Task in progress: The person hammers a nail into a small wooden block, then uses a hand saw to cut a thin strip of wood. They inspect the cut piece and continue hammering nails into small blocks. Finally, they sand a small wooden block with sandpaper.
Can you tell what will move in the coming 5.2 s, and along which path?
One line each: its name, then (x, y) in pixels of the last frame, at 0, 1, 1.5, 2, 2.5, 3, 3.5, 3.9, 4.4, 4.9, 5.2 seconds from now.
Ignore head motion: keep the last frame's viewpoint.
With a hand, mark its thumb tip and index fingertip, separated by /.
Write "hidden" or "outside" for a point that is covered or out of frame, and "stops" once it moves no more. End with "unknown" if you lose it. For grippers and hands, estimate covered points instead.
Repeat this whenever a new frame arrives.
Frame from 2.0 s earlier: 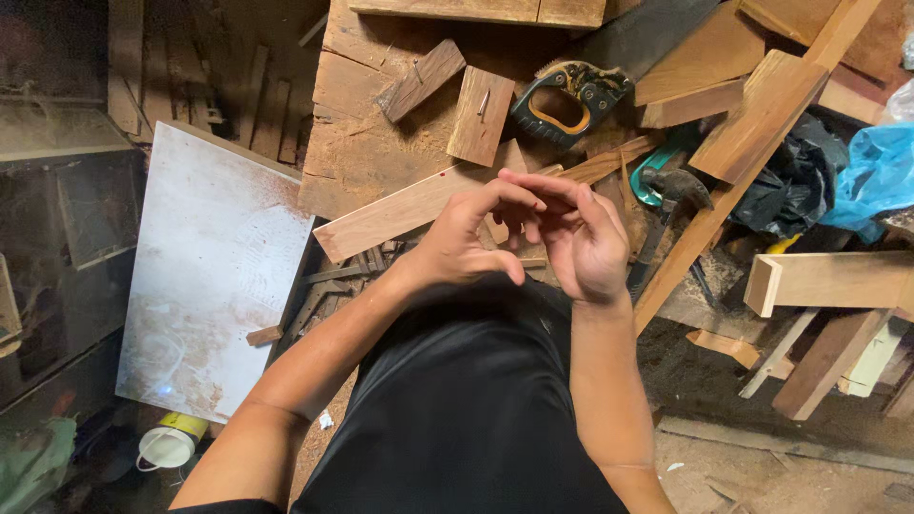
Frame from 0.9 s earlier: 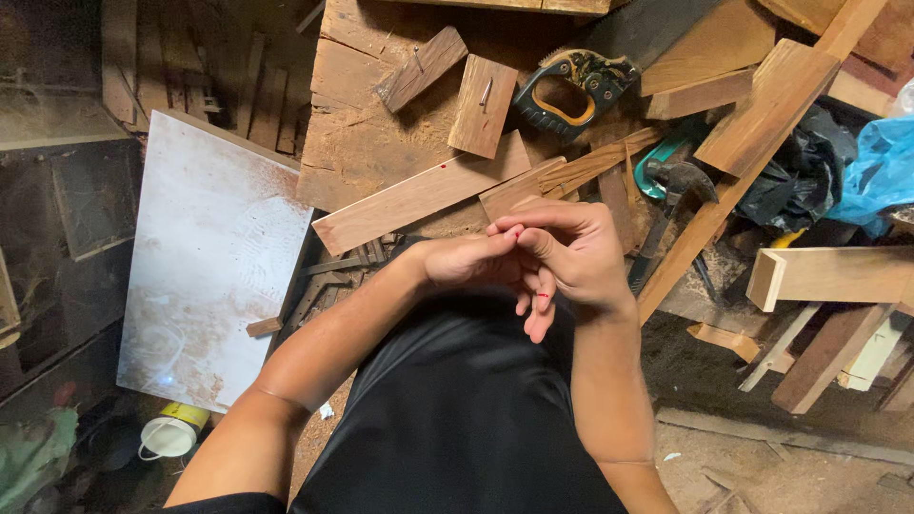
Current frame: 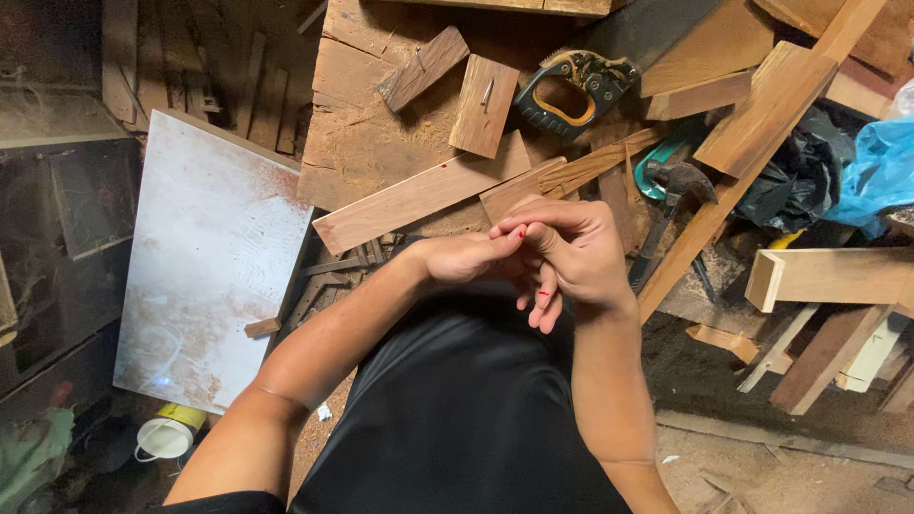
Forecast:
hand saw with black and orange handle: (636, 33) (636, 33) (636, 33) (636, 33) (636, 33) (636, 33) (676, 6) (692, 39) (676, 26) (654, 32) (649, 26)
left hand: (520, 231)/(541, 305) (482, 202)/(510, 185) (395, 127)/(452, 127) (442, 136)/(434, 101) (380, 110)/(455, 102) (395, 121)/(451, 100) (421, 107)/(447, 108) (404, 91)/(450, 91) (460, 145)/(473, 130) (447, 136)/(500, 143) (434, 148)/(488, 160)
right hand: (522, 226)/(507, 224) (617, 167)/(595, 155) (583, 170)/(587, 147) (560, 163)/(557, 146) (599, 159)/(562, 148) (583, 146)/(568, 135) (572, 124)/(626, 105) (628, 156)/(660, 142) (580, 142)/(615, 127) (551, 146)/(553, 121) (554, 131)/(564, 115)

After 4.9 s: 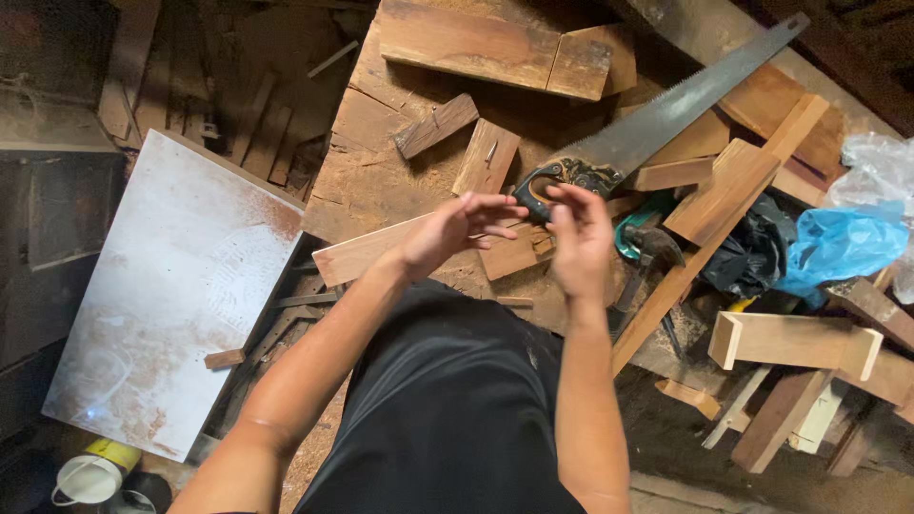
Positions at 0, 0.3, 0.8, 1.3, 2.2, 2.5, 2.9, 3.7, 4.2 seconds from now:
hand saw with black and orange handle: (651, 126) (643, 118) (654, 125) (686, 165) (672, 193) (658, 188) (680, 172) (619, 130) (620, 144)
left hand: (470, 192)/(514, 202) (457, 201)/(501, 215) (450, 184)/(455, 183) (458, 192)/(460, 187) (534, 268)/(598, 280) (556, 291)/(561, 261) (518, 261)/(531, 235) (451, 171)/(477, 169) (498, 225)/(524, 205)
right hand: (559, 208)/(562, 187) (558, 194)/(566, 182) (582, 198)/(617, 194) (620, 244)/(637, 231) (609, 285)/(620, 267) (596, 280)/(605, 264) (603, 265)/(617, 251) (563, 231)/(605, 215) (605, 226)/(594, 215)

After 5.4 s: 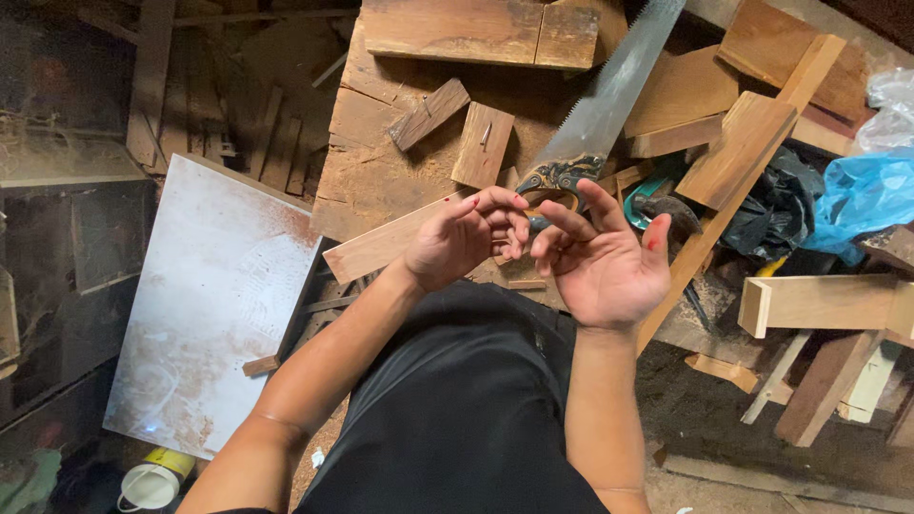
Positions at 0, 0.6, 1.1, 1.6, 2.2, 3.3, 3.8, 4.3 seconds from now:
left hand: (470, 194)/(522, 206) (464, 187)/(526, 216) (473, 193)/(539, 229) (473, 192)/(542, 236) (503, 232)/(553, 256) (510, 240)/(524, 221) (449, 179)/(446, 156) (451, 183)/(451, 158)
right hand: (671, 217)/(583, 188) (605, 211)/(617, 184) (577, 216)/(594, 184) (578, 215)/(582, 194) (573, 225)/(573, 204) (571, 219)/(565, 210) (575, 187)/(598, 168) (675, 229)/(696, 225)

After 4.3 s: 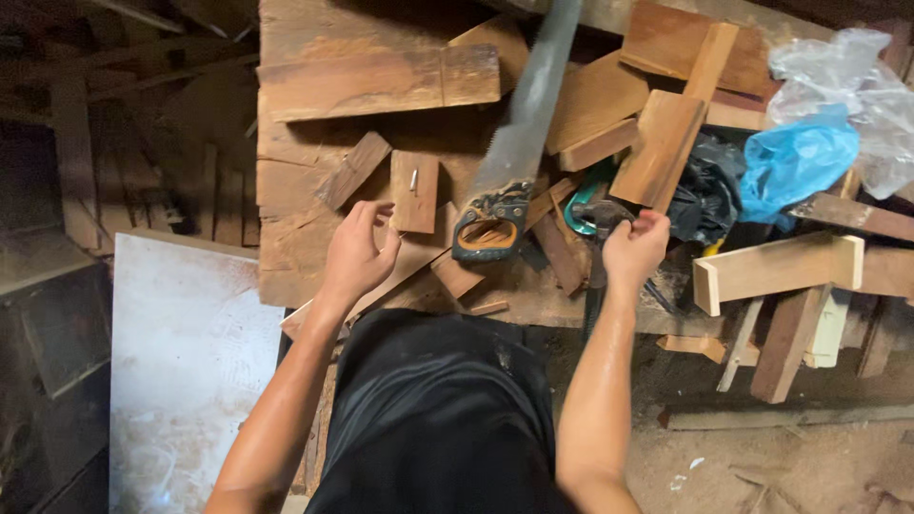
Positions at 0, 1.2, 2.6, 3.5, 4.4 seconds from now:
hand saw with black and orange handle: (520, 131) (591, 104) (609, 116) stops
claw hammer: (598, 250) hidden (500, 216) (536, 267) (529, 278)
splintered wooden strip: (464, 271) (464, 271) (464, 271) (488, 219) (497, 228)
left hand: (395, 228)/(390, 204) (430, 230)/(429, 223) (395, 235)/(393, 225) (444, 279)/(448, 254) (453, 281)/(448, 266)
right hand: (624, 221)/(643, 214) (557, 204)/(583, 187) (501, 219)/(507, 206) (523, 249)/(533, 237) (520, 256)/(527, 256)

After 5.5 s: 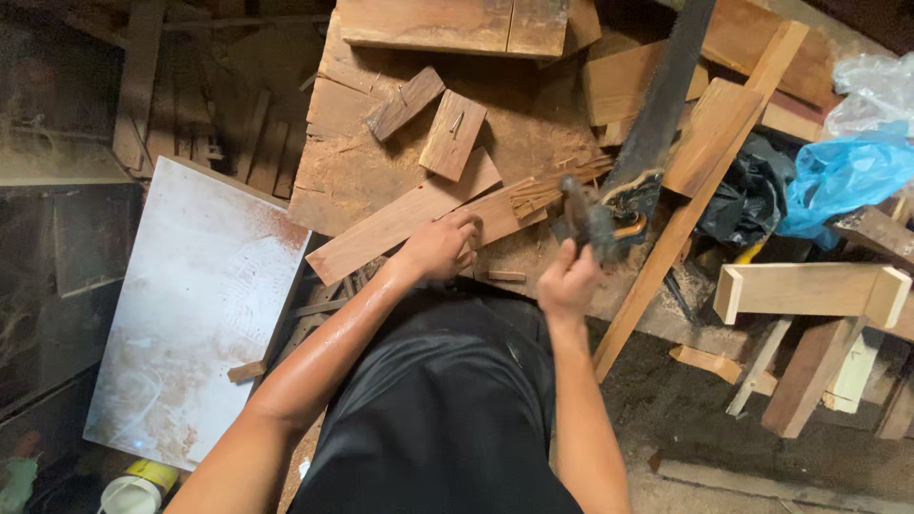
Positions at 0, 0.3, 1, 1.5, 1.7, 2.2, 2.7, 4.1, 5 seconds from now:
claw hammer: (583, 236) (590, 229) (577, 234) (569, 236) (573, 226) (583, 238) (545, 237) (555, 243) (549, 235)
left hand: (471, 255)/(473, 239) (470, 255)/(472, 237) (471, 250)/(474, 240) (472, 253)/(474, 237) (471, 252)/(472, 235) (473, 253)/(474, 238) (473, 249)/(472, 235) (472, 211)/(499, 217) (466, 210)/(516, 220)
right hand: (560, 233)/(562, 233) (567, 238)/(567, 241) (557, 235)/(562, 234) (551, 239)/(557, 232) (559, 239)/(571, 222) (555, 240)/(559, 233) (539, 243)/(553, 235) (544, 249)/(548, 238) (545, 242)/(549, 235)

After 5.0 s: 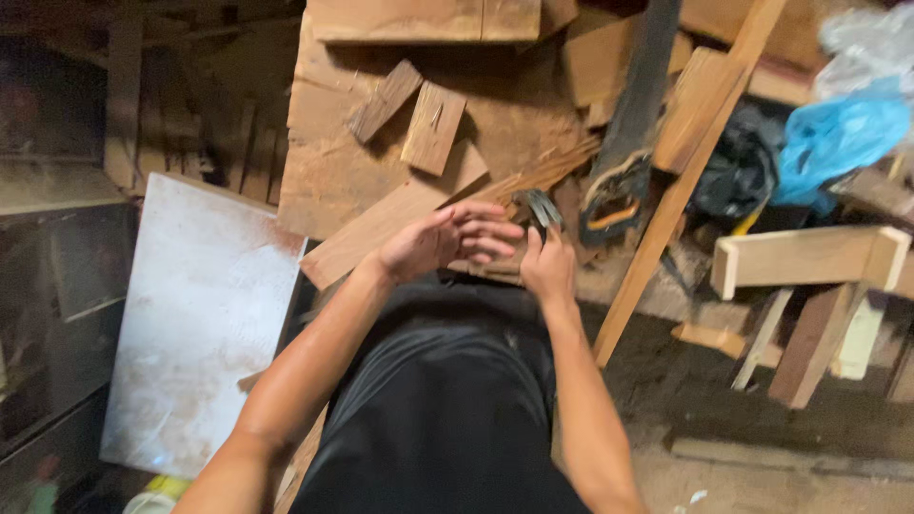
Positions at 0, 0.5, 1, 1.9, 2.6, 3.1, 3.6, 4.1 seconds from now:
claw hammer: (544, 224) (575, 236) (548, 221) (582, 228) (586, 222) (547, 226) (547, 221) (562, 218)
left hand: (454, 206)/(506, 212) (467, 242)/(470, 221) (467, 251)/(468, 225) (467, 254)/(464, 238) (468, 253)/(467, 228) (469, 254)/(466, 230) (468, 254)/(466, 231) (473, 246)/(470, 224)
right hand: (540, 231)/(544, 223) (549, 233)/(553, 224) (540, 232)/(549, 223) (555, 229)/(553, 235) (557, 224)/(559, 230) (535, 231)/(544, 226) (533, 219)/(541, 216) (544, 219)/(556, 219)

